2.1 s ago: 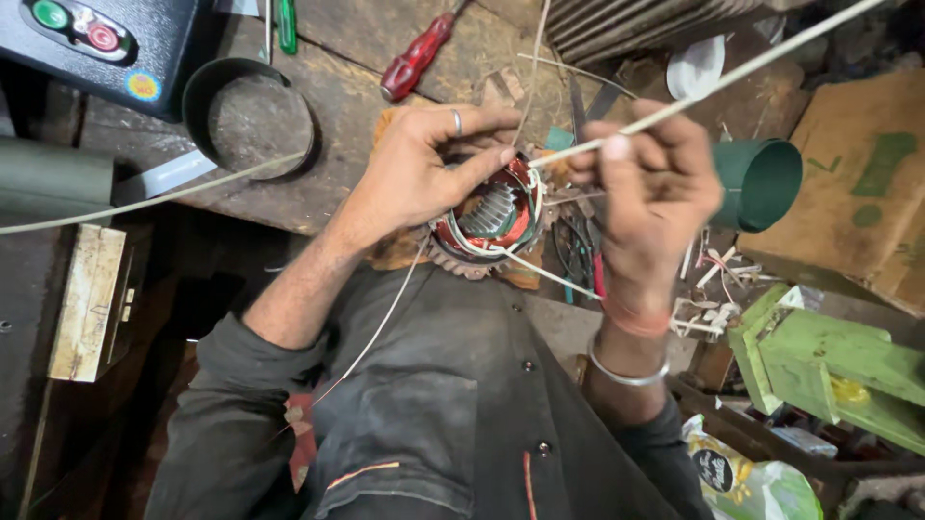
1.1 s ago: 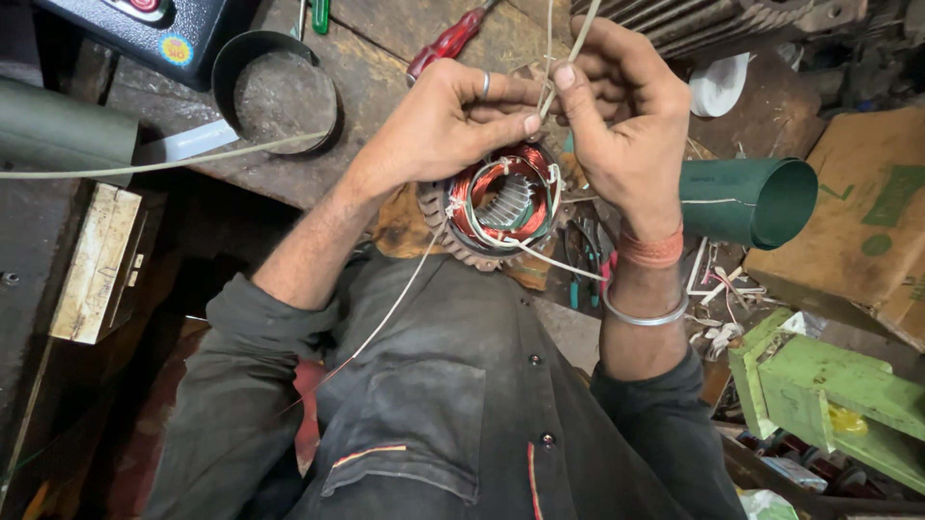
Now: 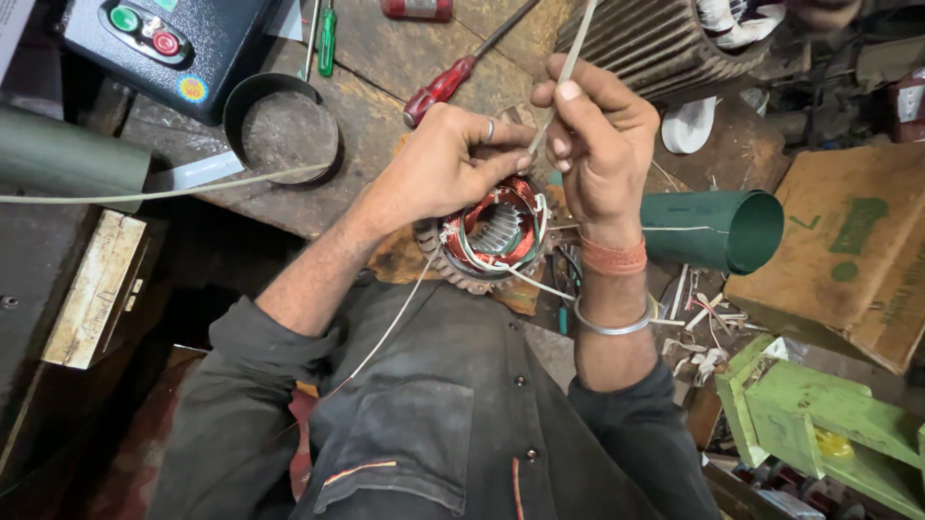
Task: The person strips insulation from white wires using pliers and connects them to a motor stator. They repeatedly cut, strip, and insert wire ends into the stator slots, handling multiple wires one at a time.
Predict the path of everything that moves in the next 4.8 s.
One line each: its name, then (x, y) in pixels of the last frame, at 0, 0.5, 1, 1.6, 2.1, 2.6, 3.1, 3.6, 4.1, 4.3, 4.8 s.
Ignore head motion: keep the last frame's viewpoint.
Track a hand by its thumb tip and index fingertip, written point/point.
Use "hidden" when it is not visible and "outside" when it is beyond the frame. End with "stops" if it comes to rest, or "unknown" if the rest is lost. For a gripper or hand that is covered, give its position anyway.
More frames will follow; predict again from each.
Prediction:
short white insulation sleeve: (569, 65) (592, 49) (585, 50) (418, 333) (604, 437) (583, 358) (559, 308) (582, 299) (619, 289) (619, 288) (609, 280)
dark-handled pliers: hidden hidden hidden (571, 271) (571, 271) (571, 271) (571, 271) (571, 264) (598, 322) (610, 325) (601, 315)
left hand: (523, 161)/(533, 138) (523, 161)/(528, 134) (519, 167)/(526, 127) (510, 407)/(535, 369) (552, 454)/(550, 437) (563, 377)/(556, 375) (548, 336)/(544, 340) (579, 314)/(568, 317) (601, 306)/(598, 303) (597, 307)/(598, 299) (592, 300)/(589, 292)
right hand: (572, 91)/(559, 66) (603, 52)/(585, 33) (600, 46)/(584, 25) (523, 383)/(531, 377) (577, 437)/(562, 440) (643, 338)/(646, 333) (636, 315)/(642, 306) (568, 291)/(576, 275) (611, 365)/(588, 333) (621, 364)/(598, 332) (609, 344)/(597, 340)

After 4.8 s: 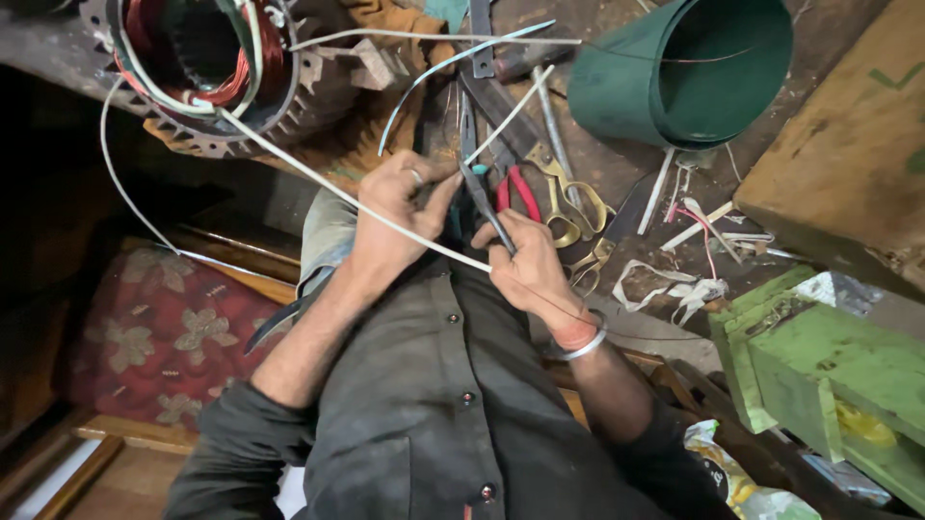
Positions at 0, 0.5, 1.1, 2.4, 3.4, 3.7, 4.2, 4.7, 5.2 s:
short white insulation sleeve: (481, 149) (488, 114) hidden hidden outside outside outside outside outside
dark-handled pliers: (484, 205) (486, 210) (532, 142) hidden hidden hidden hidden hidden hidden
left hand: (454, 179)/(448, 167) (484, 137)/(476, 146) (460, 274)/(447, 262) unknown
right hand: (499, 248)/(482, 240) (499, 238)/(487, 238) (493, 240)/(501, 197) unknown

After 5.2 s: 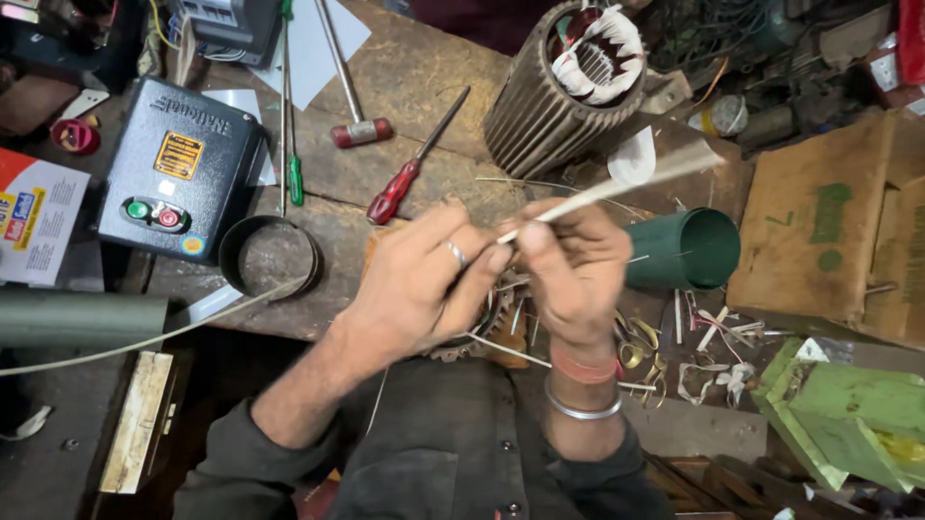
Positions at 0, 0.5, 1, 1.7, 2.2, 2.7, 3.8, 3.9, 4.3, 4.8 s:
motor stator with copper windings: (474, 325) (474, 325) (474, 325) (474, 325) (474, 325) (474, 325) (442, 300) (444, 301) (447, 303) (461, 301)
short white insulation sleeve: (600, 192) (583, 180) (550, 202) (535, 245) (486, 274) hidden (400, 243) stops
left hand: (504, 249)/(495, 242) (484, 239)/(484, 231) (446, 232)/(463, 213) (463, 248)/(470, 232) (498, 292)/(501, 224) (478, 264)/(489, 254) (342, 222)/(369, 207) (356, 245)/(368, 230) (370, 287)/(377, 263) (325, 305)/(352, 279)
right hand: (533, 229)/(529, 217) (514, 225)/(515, 209) (497, 222)/(498, 211) (677, 219)/(647, 205) (754, 255)/(709, 250) (810, 293)/(758, 286) (632, 369)/(620, 355) (719, 434)/(707, 414) (675, 376)/(660, 372) (491, 346)/(506, 314)

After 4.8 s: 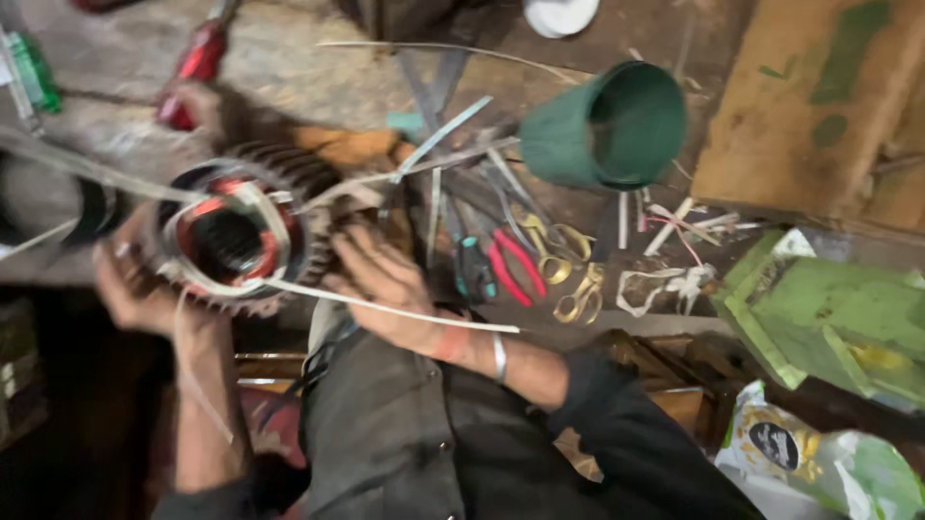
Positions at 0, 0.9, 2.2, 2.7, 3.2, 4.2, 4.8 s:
motor stator with copper windings: (238, 234) (239, 229) (235, 211) stops
long white insulation sleeve: (36, 241) (36, 241) (36, 241) (36, 241) (36, 241) (235, 264) (397, 293)
left hand: (80, 249)/(133, 207) (202, 298)/(169, 278) (230, 334)/(256, 344) (264, 309)/(267, 317) outside outside outside
right hand: (332, 280)/(336, 240) outside unknown

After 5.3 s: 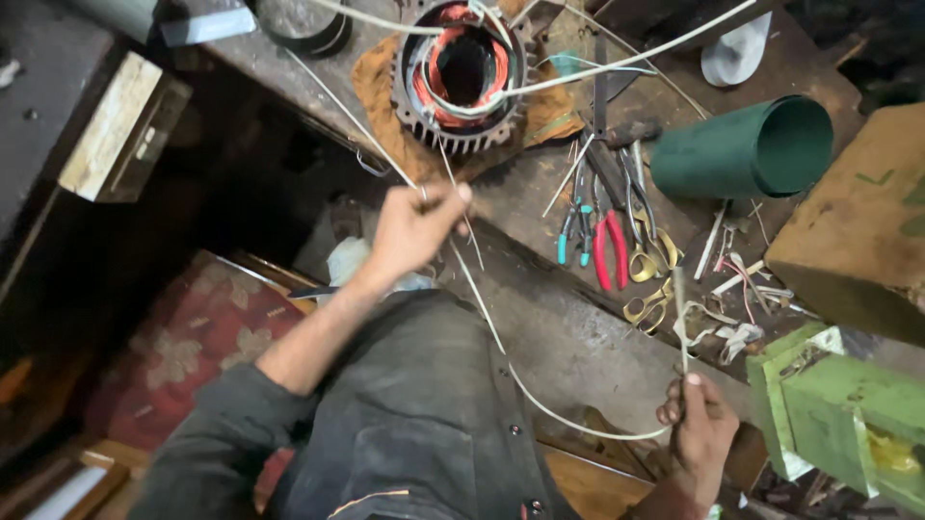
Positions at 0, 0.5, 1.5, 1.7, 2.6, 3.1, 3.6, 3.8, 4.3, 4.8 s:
long white insulation sleeve: (513, 373) (469, 376) (453, 337) (463, 360) (471, 375) (474, 383) (475, 378) (470, 385) (485, 411) (530, 385)
left hand: (466, 193)/(471, 212) (444, 183)/(456, 178) (449, 182)/(462, 175) (451, 181)/(463, 174) (442, 179)/(452, 174) (440, 179)/(449, 174) (416, 167)/(439, 176) (419, 209)/(433, 205) (477, 323)/(485, 312) (653, 392)/(676, 382)
right hand: (699, 380)/(685, 378) (627, 328)/(633, 320) (488, 281)/(491, 267) (475, 252)/(485, 230) (480, 328)/(483, 308) (479, 321)/(477, 314) (501, 327)/(500, 319) (517, 338)/(516, 330) (530, 334)/(535, 329) (820, 416)/(853, 411)

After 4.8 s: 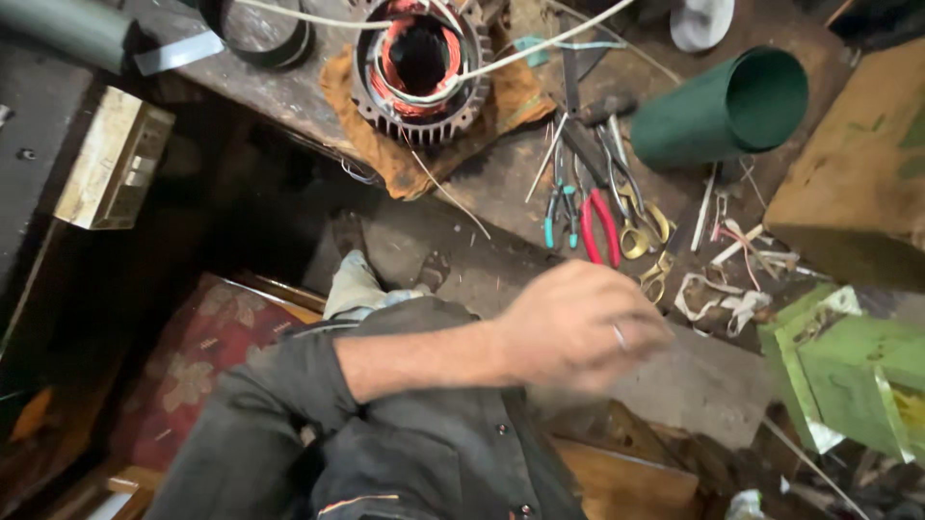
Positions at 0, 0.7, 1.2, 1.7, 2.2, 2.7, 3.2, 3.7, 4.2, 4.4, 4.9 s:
long white insulation sleeve: (534, 367) (601, 324) (673, 374) (735, 207) (735, 167) (755, 162) (737, 159) (727, 160) (744, 160) (740, 161) (726, 170)
dark-handled pliers: (622, 181) (622, 181) (622, 181) (622, 181) (622, 181) (633, 221) (587, 273) (586, 266) (585, 262) (588, 257) (581, 227)
left hand: (638, 355)/(657, 340) (603, 341)/(600, 330) (599, 319)/(594, 305) (592, 296)/(577, 298) (600, 246)/(598, 264) (595, 222)/(586, 234) (583, 231)/(573, 234) (576, 226)/(570, 228) (580, 228)/(575, 228) (580, 227)/(576, 227) (583, 186)/(579, 207)
right hand: (829, 371)/(863, 362) (619, 338)/(621, 327) (708, 424)/(705, 382) (916, 180)/(919, 151) (641, 212)/(653, 201) (626, 239)/(630, 232) (591, 315)/(578, 281) (591, 311)/(577, 273) (589, 312)/(573, 274) (596, 304)/(580, 278) (585, 255)/(571, 257)

